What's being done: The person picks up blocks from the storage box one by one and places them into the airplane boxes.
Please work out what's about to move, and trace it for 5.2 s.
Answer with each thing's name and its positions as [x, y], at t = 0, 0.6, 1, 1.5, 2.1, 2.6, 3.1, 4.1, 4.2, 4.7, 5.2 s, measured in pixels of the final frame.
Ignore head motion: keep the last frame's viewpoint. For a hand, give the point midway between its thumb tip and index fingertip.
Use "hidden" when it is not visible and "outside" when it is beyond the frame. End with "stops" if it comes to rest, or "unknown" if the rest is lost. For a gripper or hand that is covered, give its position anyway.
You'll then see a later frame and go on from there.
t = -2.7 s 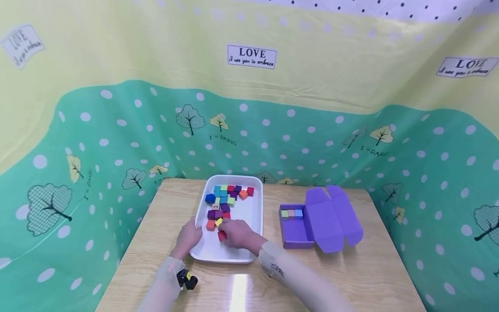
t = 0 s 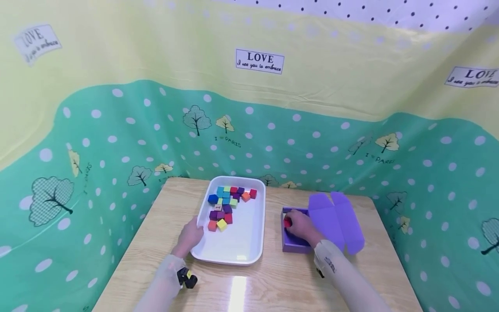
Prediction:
red block: [228, 218] [228, 218] [228, 218] [228, 218] [228, 218] [228, 218] [231, 219] [237, 221] [242, 220] [270, 218] [287, 221]
right hand: [284, 226] [284, 227] [286, 229] [286, 227] [252, 223] [227, 233] [221, 225] [233, 223] [238, 223] [268, 222] [285, 223]

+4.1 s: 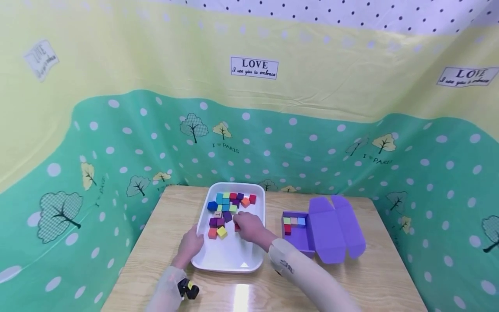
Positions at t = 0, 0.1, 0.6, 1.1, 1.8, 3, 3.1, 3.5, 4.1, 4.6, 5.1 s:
red block: [237, 227] [242, 226] [270, 223] [288, 225] [295, 228] stops
right hand: [233, 230] [238, 229] [268, 227] [286, 227] [294, 230] [293, 232] [292, 232] [295, 232] [296, 233] [284, 229] [250, 228]

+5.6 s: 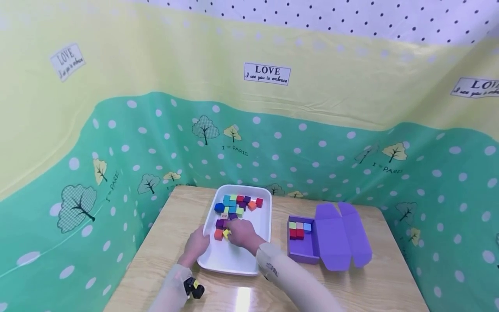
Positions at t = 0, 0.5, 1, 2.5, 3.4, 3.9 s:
yellow block: [226, 233] [224, 232] [225, 233] [284, 219] [307, 224] [308, 227]
right hand: [224, 236] [218, 239] [220, 238] [279, 221] [304, 226] [306, 229]

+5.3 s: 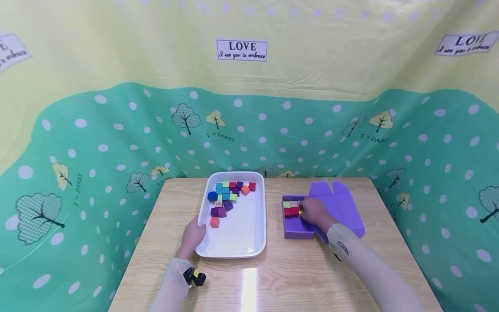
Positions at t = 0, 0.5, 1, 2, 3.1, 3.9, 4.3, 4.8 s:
orange block: [214, 222] [214, 222] [214, 222] [214, 222] [212, 225] [253, 214] [274, 209] [288, 210]
right hand: [298, 214] [299, 215] [277, 215] [216, 228] [209, 227] [247, 217] [270, 212] [284, 212]

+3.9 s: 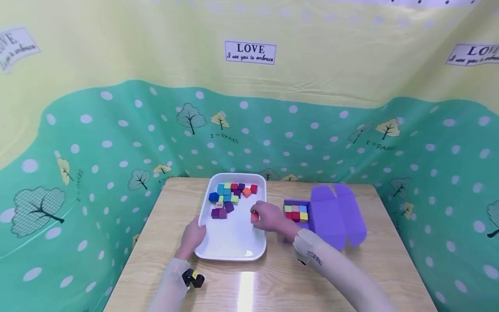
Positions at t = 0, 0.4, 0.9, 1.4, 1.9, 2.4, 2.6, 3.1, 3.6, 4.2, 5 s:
orange block: [254, 218] [276, 213] [290, 214] [291, 218] [290, 220] [288, 223] [287, 223] [287, 222] [286, 222] hidden hidden
right hand: [249, 220] [272, 216] [286, 217] [289, 221] [287, 222] [286, 226] [285, 225] [288, 228] [287, 228] [276, 234] [271, 232]

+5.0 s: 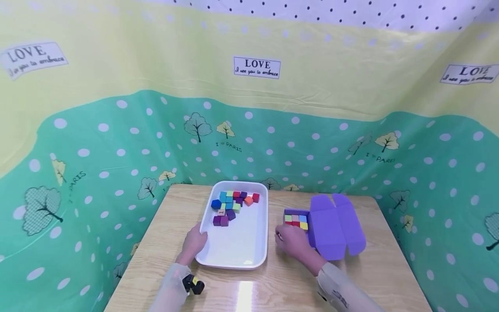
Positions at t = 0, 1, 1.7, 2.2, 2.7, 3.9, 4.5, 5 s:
purple block: [225, 221] hidden [223, 221] [223, 223] [230, 219] [298, 224] [297, 229] [296, 230]
right hand: [273, 239] [219, 229] [219, 233] [219, 232] [227, 229] [295, 229] [294, 233] [293, 234]

